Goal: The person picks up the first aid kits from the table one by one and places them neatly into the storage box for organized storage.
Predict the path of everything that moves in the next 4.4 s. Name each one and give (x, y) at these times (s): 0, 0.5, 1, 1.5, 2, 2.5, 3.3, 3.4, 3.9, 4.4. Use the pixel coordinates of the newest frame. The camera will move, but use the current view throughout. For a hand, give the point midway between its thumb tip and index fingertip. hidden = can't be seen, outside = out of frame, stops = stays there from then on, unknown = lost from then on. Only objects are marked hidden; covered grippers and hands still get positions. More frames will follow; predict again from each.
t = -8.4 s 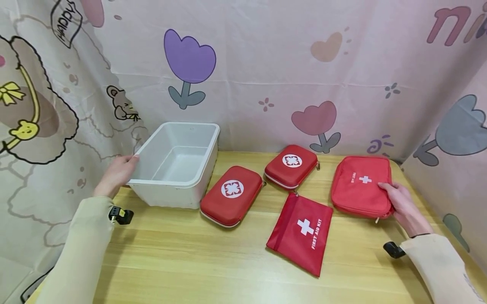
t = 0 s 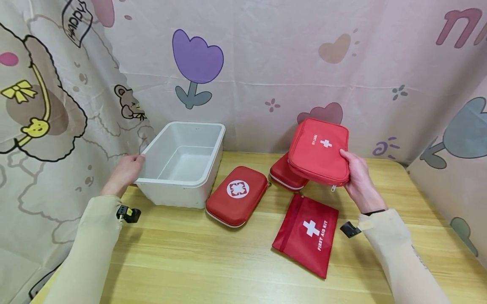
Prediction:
red fabric first aid bag with small white cross: (320, 151) (315, 150) (311, 150) (307, 151) (301, 150) (297, 149) (291, 149) (289, 148) (286, 148) (282, 146)
right hand: (338, 149) (333, 148) (329, 148) (324, 149) (318, 148) (313, 147) (307, 147) (306, 146) (302, 147) (299, 144)

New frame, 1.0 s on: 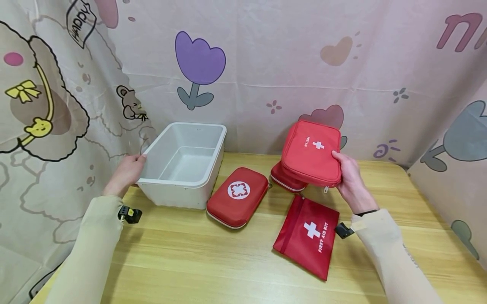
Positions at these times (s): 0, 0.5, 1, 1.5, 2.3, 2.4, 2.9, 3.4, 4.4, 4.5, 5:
red fabric first aid bag with small white cross: (312, 152) (308, 152) (302, 151) (298, 151) (292, 150) (290, 149) (287, 150) (283, 148) (275, 145) (275, 144) (271, 145)
right hand: (330, 150) (325, 150) (319, 149) (314, 149) (308, 148) (307, 148) (304, 148) (300, 146) (293, 143) (292, 143) (288, 144)

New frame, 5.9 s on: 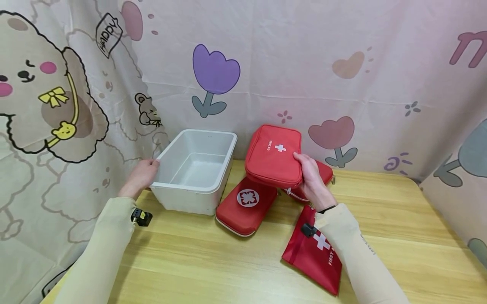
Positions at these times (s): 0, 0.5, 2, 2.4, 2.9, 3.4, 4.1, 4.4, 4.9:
red fabric first aid bag with small white cross: (275, 155) (270, 155) (252, 151) (248, 149) (243, 150) (238, 149) (228, 148) (225, 147) (220, 147)
right hand: (292, 152) (287, 152) (268, 148) (264, 146) (260, 146) (254, 146) (246, 144) (242, 142) (236, 142)

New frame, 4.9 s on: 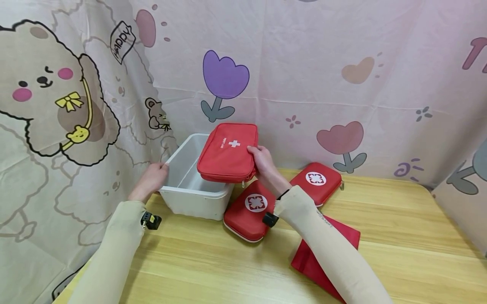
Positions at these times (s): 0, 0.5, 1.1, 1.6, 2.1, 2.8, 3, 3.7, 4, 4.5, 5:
red fabric first aid bag with small white cross: (228, 151) (220, 150) (213, 150) (207, 151) (203, 156) (197, 158) (197, 160) (200, 170) (200, 172) (206, 179) (206, 179)
right hand: (244, 146) (235, 144) (226, 141) (219, 142) (212, 146) (203, 146) (202, 148) (200, 158) (204, 155) (200, 152) (201, 162)

